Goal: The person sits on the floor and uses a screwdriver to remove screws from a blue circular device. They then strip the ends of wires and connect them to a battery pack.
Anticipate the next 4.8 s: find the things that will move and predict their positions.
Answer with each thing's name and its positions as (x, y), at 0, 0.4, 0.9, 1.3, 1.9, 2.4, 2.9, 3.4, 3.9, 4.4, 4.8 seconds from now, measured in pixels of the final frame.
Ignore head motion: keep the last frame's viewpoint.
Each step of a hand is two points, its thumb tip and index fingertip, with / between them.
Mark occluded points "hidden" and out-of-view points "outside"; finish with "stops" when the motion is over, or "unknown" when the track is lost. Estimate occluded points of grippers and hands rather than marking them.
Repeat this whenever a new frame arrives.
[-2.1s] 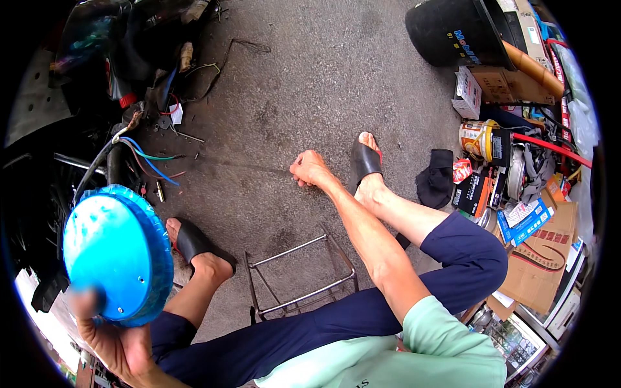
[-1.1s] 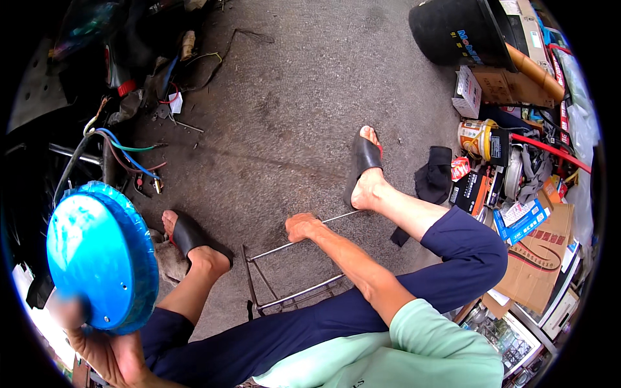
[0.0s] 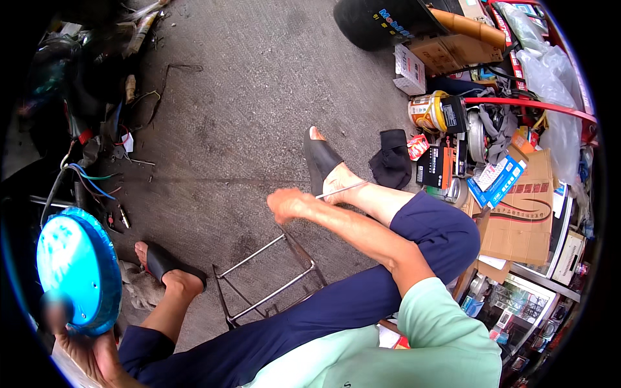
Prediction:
blue round LED headlamp with wires: (79, 272) (60, 290) (62, 295) (63, 292) (65, 288) (77, 274) (85, 286) (93, 297) (92, 301) (97, 290) (121, 287)
long red-handled screwdriver: (322, 196) (291, 200) (270, 208) (274, 209) (283, 212) (261, 138) (241, 65) (274, 169) (266, 147) (248, 92) (337, 376)
small silver screw: (96, 285) hidden hidden hidden hidden hidden hidden hidden hidden (139, 306) (151, 326)
left hand: (56, 304)/(62, 281) (47, 326)/(47, 302) (53, 334)/(52, 316) (50, 329)/(52, 312) (52, 327)/(51, 297) (66, 331)/(65, 310) (77, 334)/(77, 320) (80, 346)/(79, 329) (80, 334)/(77, 315) (90, 329)/(82, 280) (127, 333)/(105, 270)
right hand: (281, 214)/(278, 209) (254, 212)/(249, 197) (237, 214)/(228, 186) (242, 213)/(236, 183) (250, 215)/(243, 186) (223, 86)/(226, 89) (208, 49)/(209, 50) (230, 168)/(235, 166) (246, 154)/(247, 154) (205, 90)/(219, 101) unknown

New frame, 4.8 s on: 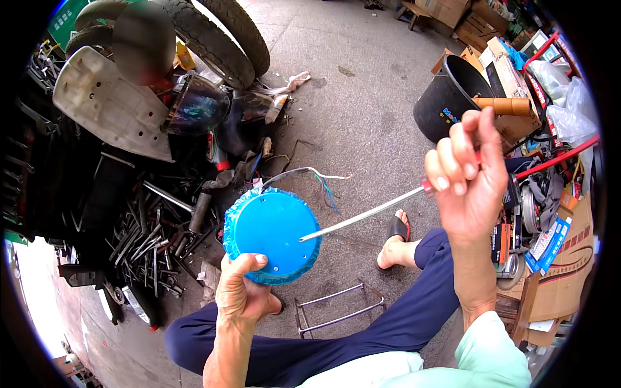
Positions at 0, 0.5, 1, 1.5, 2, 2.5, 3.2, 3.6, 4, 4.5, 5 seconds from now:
blue round LED headlamp with wires: (273, 236) (285, 239) (282, 240) (259, 237) (231, 233) (225, 231) (241, 235) (247, 239) (251, 240) (256, 238) (269, 240)
long red-handled screwdriver: (400, 199) (374, 215) (370, 219) (350, 240) (341, 243) (336, 238) (341, 234) (343, 233) (341, 235) (347, 233) (356, 238)
small silver screw: (276, 269) (287, 266) (289, 267) (268, 258) (250, 259) (244, 259) (254, 263) (256, 266) (257, 267) (259, 266) (268, 271)
left hand: (262, 259)/(257, 229) (272, 259)/(267, 234) (274, 260)/(267, 236) (264, 257)/(242, 229) (238, 251)/(216, 229) (232, 252)/(208, 227) (243, 252)/(225, 228) (247, 253)/(232, 232) (248, 255)/(239, 235) (251, 251)/(241, 232) (263, 251)/(253, 228)
right hand: (488, 111)/(465, 120) (457, 120)/(429, 128) (454, 124)/(424, 139) (420, 180)/(394, 183) (372, 252)/(383, 227) (363, 240)/(377, 219) (377, 222)/(384, 196) (377, 221)/(387, 192) (376, 223)/(388, 187) (386, 221)/(392, 192) (398, 219)/(403, 187)

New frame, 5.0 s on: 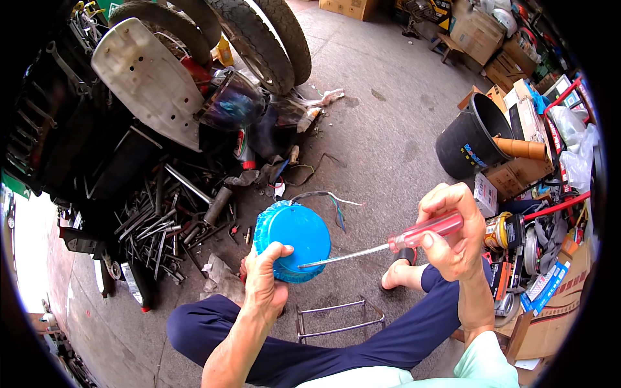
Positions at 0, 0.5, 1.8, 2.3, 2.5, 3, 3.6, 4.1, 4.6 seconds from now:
blue round LED headlamp with wires: (293, 242) (301, 251) (310, 259) (309, 262) (307, 261) (312, 262) (313, 260) (283, 241) (288, 245)
long red-handled screwdriver: (385, 246) (385, 247) (386, 244) (391, 237) (397, 239) (404, 236) (424, 232) (382, 229) (375, 244)
small silver screw: (300, 267) (311, 273) (320, 279) (341, 278) (346, 277) (362, 276) (360, 274) (345, 248) (341, 246)
left hand: (288, 251)/(278, 228) (299, 257)/(289, 235) (304, 257)/(298, 247) (298, 259)/(294, 251) (297, 257)/(293, 248) (305, 256)/(300, 246) (300, 258)/(298, 248) (269, 241)/(268, 227) (276, 246)/(274, 233)
right hand: (424, 234)/(431, 207) (414, 240)/(422, 211) (410, 231)/(418, 213) (403, 229)/(414, 201) (401, 224)/(415, 199) (409, 226)/(413, 211) (459, 194)/(457, 198) (409, 204)/(410, 206) (398, 236)/(400, 237)

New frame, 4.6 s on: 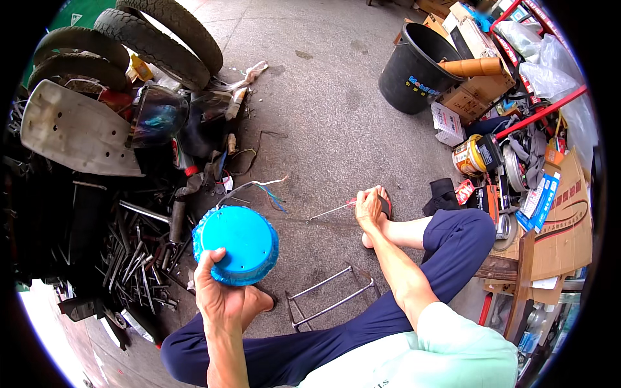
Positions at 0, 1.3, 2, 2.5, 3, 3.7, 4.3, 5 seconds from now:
blue round LED headlamp with wires: (236, 244) (236, 245) (251, 237) (266, 223) (323, 236) (268, 244) (257, 244) (284, 242)
long red-handled screwdriver: (343, 206) (335, 228) (339, 229) (342, 235) stops
left hand: (220, 251)/(221, 236) (217, 251)/(218, 235) (233, 262)/(232, 230) (280, 257)/(235, 212) (284, 253)/(223, 209) (240, 257)/(254, 218) (258, 265)/(219, 216) (266, 239)/(253, 207)
right hand: (363, 190)/(367, 191) (344, 236)/(347, 231) (349, 240)/(354, 235) (304, 250)/(296, 179) (354, 157)/(307, 181) (296, 284)/(284, 231) (299, 276)/(296, 263) (311, 247)/(322, 225)

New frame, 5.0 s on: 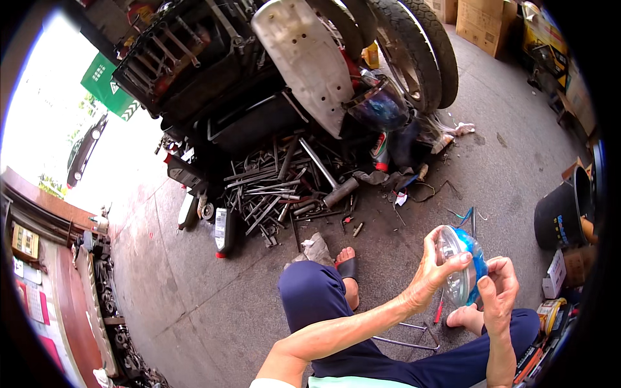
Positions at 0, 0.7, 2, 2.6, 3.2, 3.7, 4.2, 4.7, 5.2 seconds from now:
blue round LED headlamp with wires: (461, 266) (450, 263) (506, 300) (495, 327) (536, 324) (550, 305) (545, 314) (552, 331) (535, 325)
metal tube frame stool: (408, 336) (408, 336) (408, 336) (408, 336) (408, 336) (408, 336) (408, 336) (407, 343) (414, 348)
left hand: (465, 255)/(443, 230) (458, 255)/(432, 228) (502, 305)/(496, 250) (493, 321)/(486, 273) (463, 305)/(468, 278) (474, 301)/(475, 289) (480, 316)/(487, 306) (407, 360)/(399, 361) (421, 379)/(407, 376)
right hand: (483, 278)/(489, 271) (469, 276)/(479, 275) (553, 276)/(544, 262) (554, 288)/(548, 282) (572, 284)/(567, 284) (557, 299)/(555, 297) (549, 322)/(546, 319) unknown

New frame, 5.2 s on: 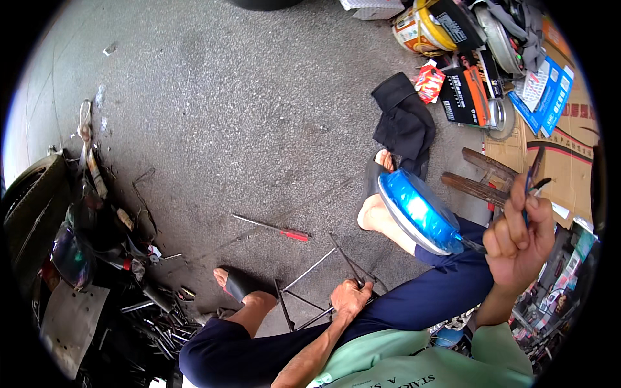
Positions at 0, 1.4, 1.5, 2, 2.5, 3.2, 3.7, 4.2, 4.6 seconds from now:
blue round LED headlamp with wires: (419, 212) (549, 156) (552, 167) (534, 168) (494, 153) (450, 150) (466, 151) (449, 153) (432, 159)
metal tube frame stool: (325, 286) (392, 259) stops
black cloth: (405, 122) (405, 122) (405, 122) (405, 122) (407, 127) (473, 187) stops
orange test lead wire: hidden (551, 159) (551, 159) (551, 159) (551, 159) (502, 96) (546, 122) (550, 201) (550, 210)
left hand: (371, 283)/(358, 293) (543, 184)/(559, 143) (548, 179)/(549, 129) (543, 129)/(527, 100) (509, 103)/(507, 124) (444, 86)/(440, 95) (462, 87)/(462, 100) (443, 76)/(438, 93) (417, 84)/(412, 102)
right hand: (531, 197)/(519, 204) (570, 133)/(568, 132) (578, 137)/(577, 136) (558, 99)/(556, 89) (391, 152)/(389, 136) (463, 91)/(467, 86) (490, 107)/(493, 107) (542, 199)/(542, 202) (508, 127)/(516, 121)

